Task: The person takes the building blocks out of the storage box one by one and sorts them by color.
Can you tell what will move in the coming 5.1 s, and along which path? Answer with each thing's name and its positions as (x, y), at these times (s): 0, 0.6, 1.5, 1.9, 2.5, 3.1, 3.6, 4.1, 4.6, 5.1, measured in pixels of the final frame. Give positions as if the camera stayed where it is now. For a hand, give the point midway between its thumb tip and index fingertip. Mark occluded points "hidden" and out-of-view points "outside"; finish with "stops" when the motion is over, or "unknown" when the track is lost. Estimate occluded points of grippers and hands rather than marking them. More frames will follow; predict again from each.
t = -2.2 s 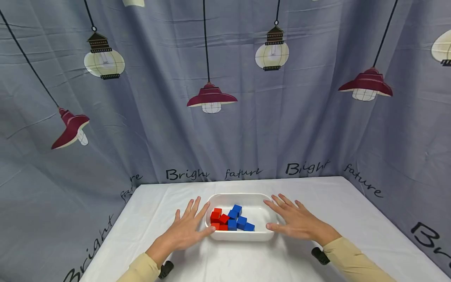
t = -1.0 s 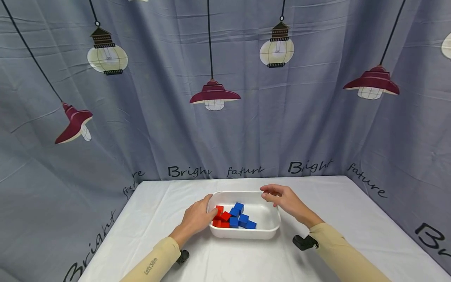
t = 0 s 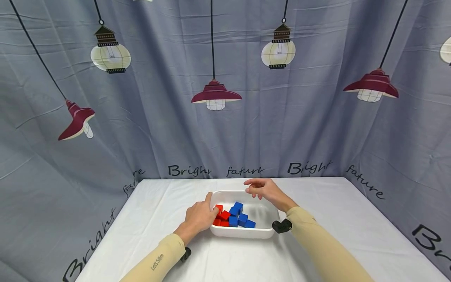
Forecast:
right hand: (250, 187) (245, 193) (244, 200) (243, 200) (242, 202) (242, 204) (243, 207) stops

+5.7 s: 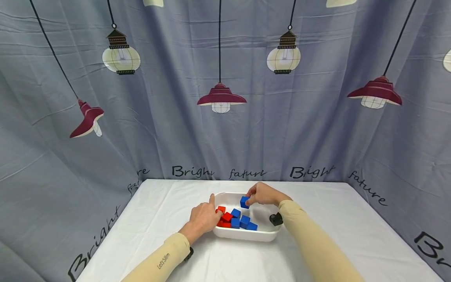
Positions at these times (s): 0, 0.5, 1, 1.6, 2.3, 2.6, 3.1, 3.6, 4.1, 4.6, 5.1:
blue cube block: (245, 202) (251, 196) (262, 191) (279, 192) (286, 201) (285, 203) stops
right hand: (251, 203) (257, 197) (268, 191) (285, 192) (291, 201) (291, 203) (292, 206) stops

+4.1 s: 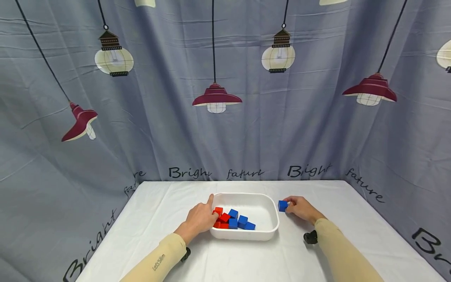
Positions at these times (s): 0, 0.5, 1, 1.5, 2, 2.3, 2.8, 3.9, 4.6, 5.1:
right hand: (291, 207) (290, 207) (291, 207) (290, 207) (290, 205) (290, 201) (287, 196) (275, 197) (266, 202) (259, 208)

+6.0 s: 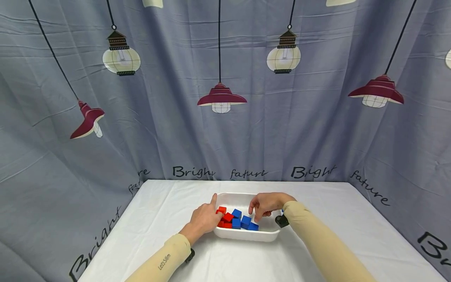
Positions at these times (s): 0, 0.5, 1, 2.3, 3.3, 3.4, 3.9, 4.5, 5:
blue cube block: (253, 227) (253, 227) (250, 225) (245, 219) (245, 219) (245, 220) (245, 220) (245, 220) (247, 215)
blue cube block: (246, 222) (246, 222) (244, 218) (237, 212) stops
blue cube block: (237, 214) (237, 214) (237, 214) (230, 209) stops
right hand: (258, 219) (258, 222) (258, 221) (250, 214) (250, 218) (251, 218) (251, 219) (251, 218) (253, 215)

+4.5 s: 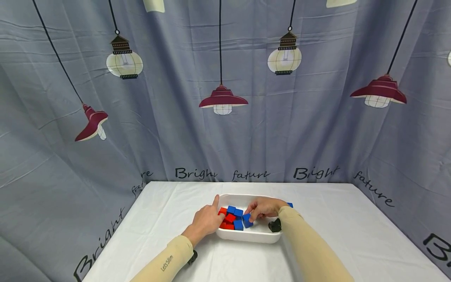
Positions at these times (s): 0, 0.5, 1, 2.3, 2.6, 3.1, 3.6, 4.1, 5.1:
blue cube block: (247, 221) (249, 217) (251, 211) (272, 197) (278, 196) (288, 196) (295, 199) (299, 204) (297, 209)
right hand: (253, 219) (255, 216) (256, 211) (276, 196) (282, 196) (293, 194) (300, 197) (305, 203) (302, 207)

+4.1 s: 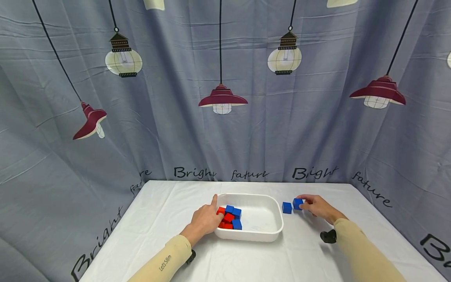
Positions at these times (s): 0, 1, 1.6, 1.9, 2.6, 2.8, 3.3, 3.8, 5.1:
right hand: (304, 203) (301, 207) (301, 207) (301, 206) (298, 200) (293, 197) (283, 192) (272, 193) (247, 201)

